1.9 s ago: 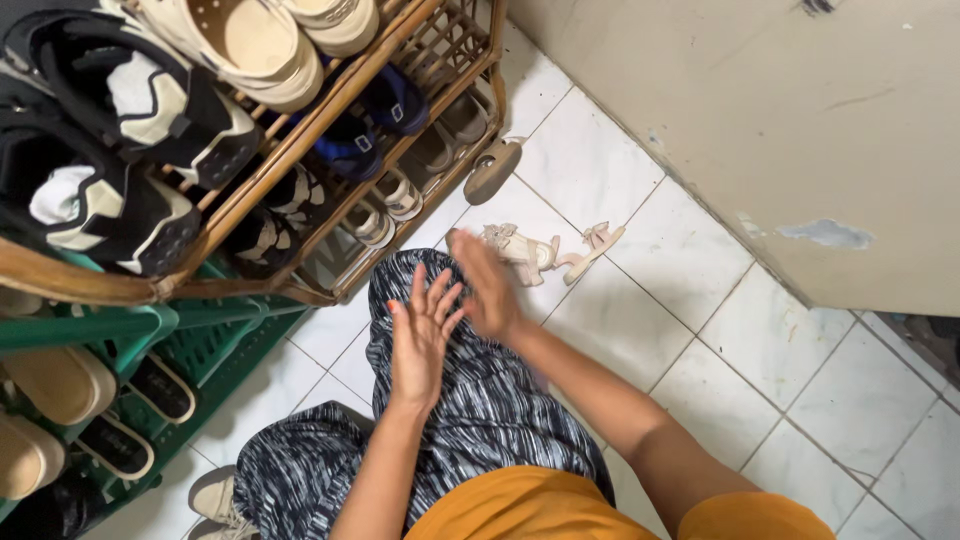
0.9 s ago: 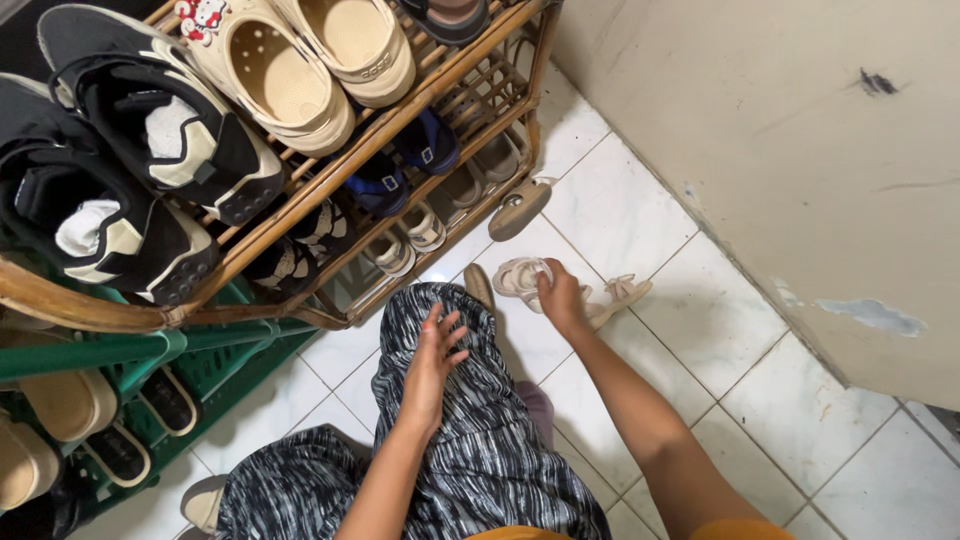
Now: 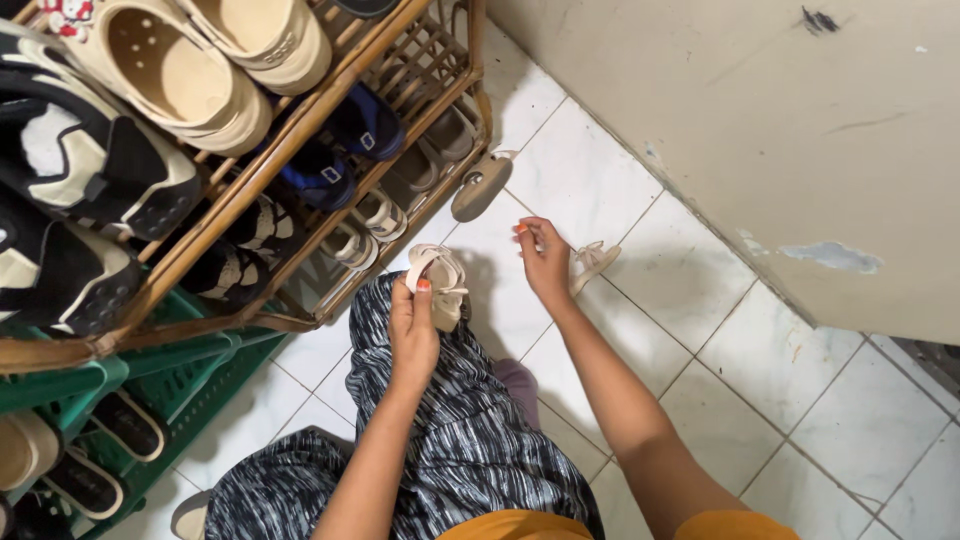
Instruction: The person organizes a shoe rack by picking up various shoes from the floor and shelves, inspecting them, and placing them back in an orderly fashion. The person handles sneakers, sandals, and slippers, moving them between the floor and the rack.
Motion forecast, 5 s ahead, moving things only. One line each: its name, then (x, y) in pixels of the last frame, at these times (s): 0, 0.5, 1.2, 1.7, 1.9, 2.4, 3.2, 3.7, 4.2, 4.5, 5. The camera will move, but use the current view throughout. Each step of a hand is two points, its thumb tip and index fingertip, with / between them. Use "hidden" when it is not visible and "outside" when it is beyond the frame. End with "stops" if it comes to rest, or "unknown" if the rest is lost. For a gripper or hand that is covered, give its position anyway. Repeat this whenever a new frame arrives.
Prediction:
pale pink bow sandal: (439, 283) (434, 280) (415, 293) (365, 296) (337, 298) (312, 336) (301, 345) (311, 382) (308, 394) (322, 404) (308, 399)
pale pink bow sandal: (593, 264) (583, 261) (512, 255) (415, 274) (405, 274) (392, 274) (453, 266) (405, 285) (427, 278) (444, 282) (443, 292)
left hand: (422, 283)/(434, 278) (426, 284)/(435, 270) (428, 298)/(408, 277) (432, 296)/(408, 263) (400, 291)/(383, 268) (375, 311)/(365, 286) (339, 341)/(328, 312) (395, 414)/(365, 382) (371, 437)/(368, 379) (370, 452)/(375, 377) (377, 446)/(377, 387)
right hand: (519, 232)/(519, 225) (524, 296)/(537, 265) (536, 238)/(547, 237) (375, 320)/(369, 304) (438, 292)/(442, 263) (421, 296)/(375, 315) (469, 284)/(468, 271) (434, 315)/(409, 291) (442, 330)/(415, 297) (435, 322)/(409, 305) (416, 305)/(394, 292)

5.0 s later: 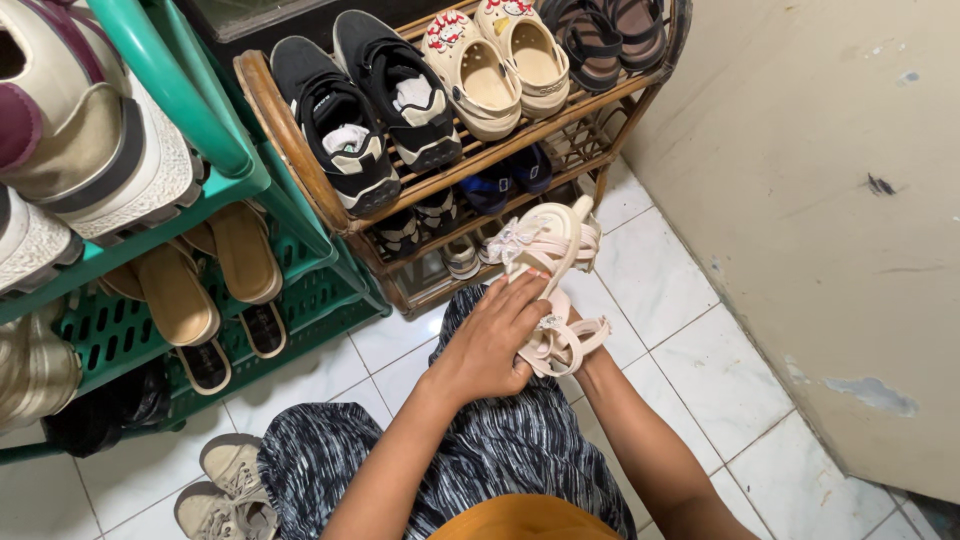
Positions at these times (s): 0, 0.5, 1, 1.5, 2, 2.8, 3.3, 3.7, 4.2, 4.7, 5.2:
pale pink bow sandal: (537, 278) (529, 277) (490, 299) (444, 334) (389, 378) (341, 419) (364, 402) (412, 362) (504, 330) (523, 318) (524, 285)
pale pink bow sandal: (579, 278) (576, 270) (536, 282) (487, 321) (416, 359) (354, 391) (395, 377) (474, 342) (568, 307) (590, 288) (585, 264)
left hand: (520, 358)/(548, 306) (501, 301)/(502, 278) (485, 317)/(483, 311) (441, 352)/(431, 333) (383, 396)/(359, 381) (353, 477)/(305, 425) (378, 466)/(332, 402) (436, 424)/(410, 366) (523, 378)/(504, 337) (544, 367)/(522, 320) (535, 329)/(511, 285)
right hand: (546, 286)/(523, 277) (532, 285)/(506, 274) (525, 333)/(515, 289) (509, 368)/(497, 312) (464, 388)/(450, 340) (407, 409)/(400, 353) (436, 419)/(433, 346) (484, 404)/(485, 332) (592, 334)/(565, 315) (603, 324)/(565, 313) (608, 299)/(575, 288)

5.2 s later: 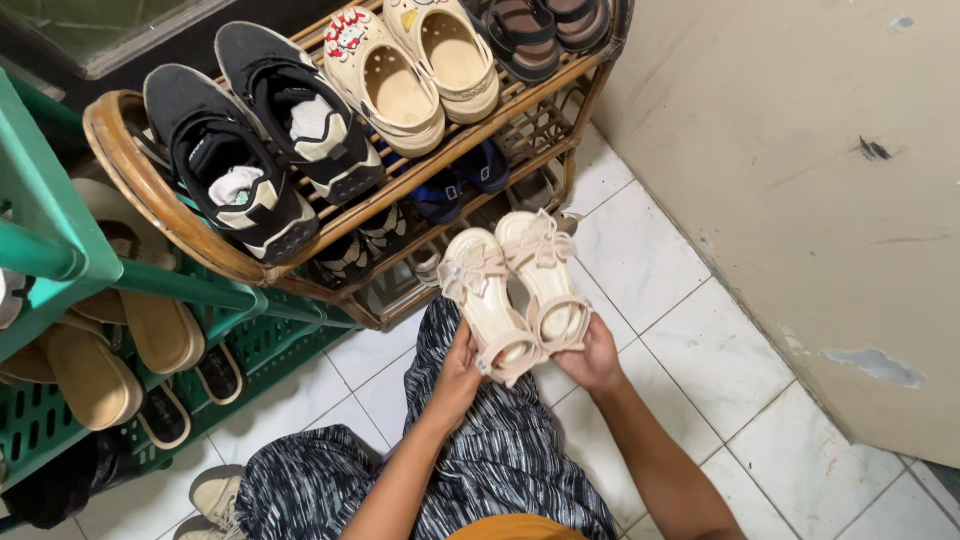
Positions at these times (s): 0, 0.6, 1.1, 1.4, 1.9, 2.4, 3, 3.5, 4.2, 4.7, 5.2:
pale pink bow sandal: (487, 303) (482, 248) (479, 248) (485, 249) (494, 240) (531, 194) (516, 126) (505, 133) stops
pale pink bow sandal: (546, 279) (537, 141) (540, 128) (530, 125) (542, 122) (542, 122) (552, 113) (559, 107) (565, 100) (560, 106) (557, 111)
left hand: (501, 353)/(474, 304) (489, 291)/(468, 262) (484, 292)/(463, 265) (492, 296)/(468, 265) (501, 286)/(477, 255) (528, 237)/(508, 211) (451, 202)/(425, 146) (449, 211)/(427, 153) stops
right hand: (583, 305)/(547, 295) (572, 136)/(545, 139) (562, 125)/(554, 129) (546, 130)/(546, 141) (550, 192)/(540, 195) (560, 239)/(550, 213) (530, 125)/(519, 117) (531, 132)/(520, 121) (544, 137)/(541, 99) (528, 108)/(525, 100) (538, 109)/(542, 99)

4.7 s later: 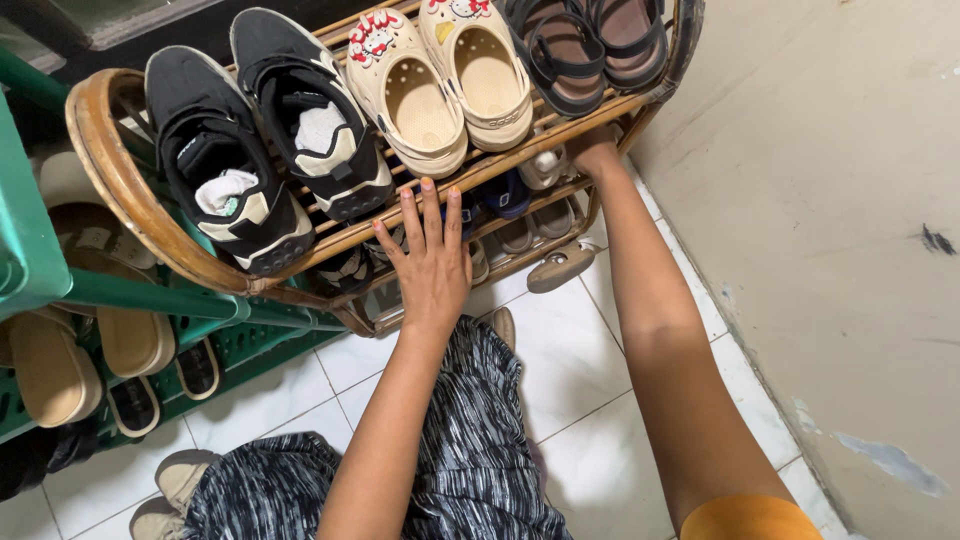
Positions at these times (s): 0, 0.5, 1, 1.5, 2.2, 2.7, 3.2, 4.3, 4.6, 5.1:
pale pink bow sandal: (601, 138) (596, 142) (592, 143) (574, 157) (574, 155) (573, 162) (576, 155) (602, 137) stops
left hand: (460, 245)/(451, 189) (458, 245)/(451, 189) (460, 246)/(455, 189) (459, 245)/(453, 189) (463, 246)/(455, 189) (464, 245)/(456, 189) (468, 251)/(457, 191) (461, 246)/(457, 191) (461, 249)/(455, 190) (475, 283)/(449, 229)
right hand: (565, 132)/(563, 122) (576, 134)/(581, 124) (562, 132)/(567, 117) (570, 127)/(577, 116) (580, 134)/(594, 125) (581, 134)/(590, 112) (575, 150)/(590, 130) (548, 176)/(531, 149) (548, 170)/(533, 141) (501, 258)/(518, 214)

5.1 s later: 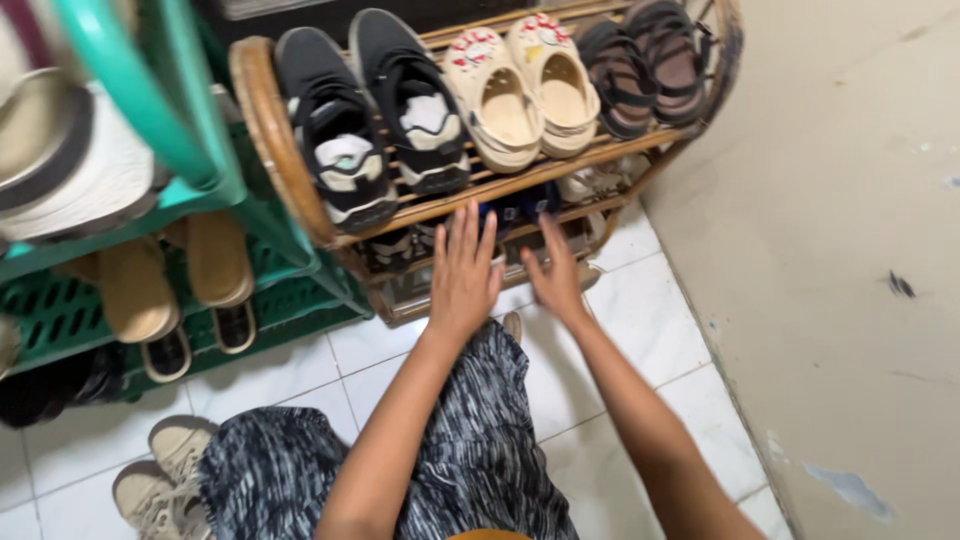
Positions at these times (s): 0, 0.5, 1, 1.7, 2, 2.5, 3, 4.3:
pair of beige lace-up sneakers: (166, 480) (166, 480) (166, 480) (188, 501) (186, 506) outside (124, 528) (306, 418)
left hand: (503, 266)/(490, 214) (506, 359)/(514, 308) (249, 485)/(250, 419) (219, 520)/(220, 539) (182, 538)/outside outside outside (299, 482)/(298, 499)
right hand: (523, 251)/(542, 214) (496, 392)/(511, 319) (256, 494)/(249, 434) (236, 535)/(220, 477) (239, 526)/(221, 476) (216, 537)/(198, 499) outside/(218, 521) (378, 427)/(358, 387)

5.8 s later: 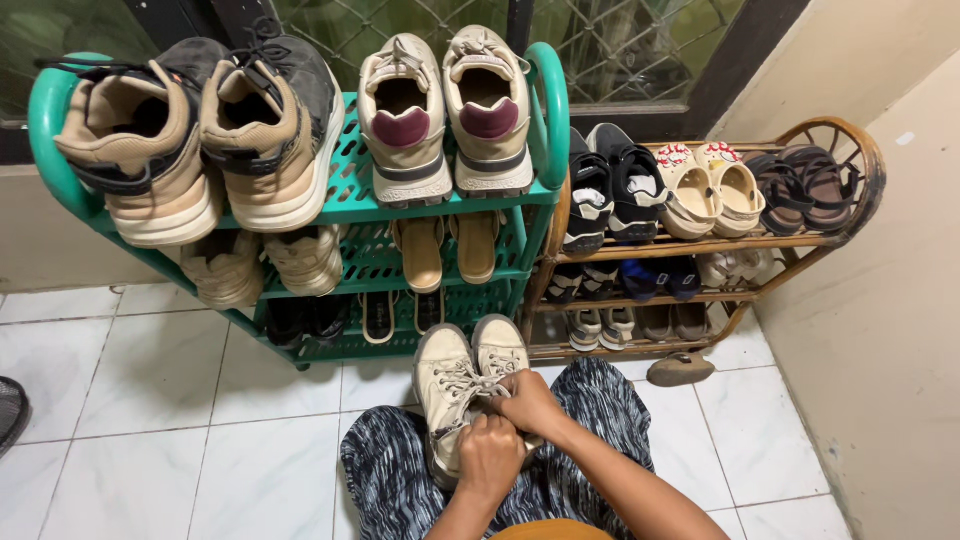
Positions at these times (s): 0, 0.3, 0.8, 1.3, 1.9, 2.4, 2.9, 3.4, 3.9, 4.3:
pair of beige lace-up sneakers: (474, 393) (476, 376) (493, 387) (490, 388) (484, 412) (468, 388) (461, 371) (466, 377) (486, 391) (526, 385)
left hand: (513, 433)/(506, 435) (516, 434)/(508, 423) (421, 397)/(407, 374) (416, 398)/(398, 377) (452, 420)/(441, 394) (424, 365)/(394, 331) (403, 300)/(388, 257) (403, 307)/(389, 261) (396, 310)/(386, 260) (414, 329)/(387, 290)
right hand: (491, 400)/(498, 403) (505, 387)/(502, 391) (522, 394)/(518, 394) (524, 396)/(517, 396) (503, 390)/(515, 393) (476, 365)/(487, 365) (465, 365)/(466, 363) (480, 381)/(477, 383) (491, 371)/(500, 368) (572, 390)/(564, 391)

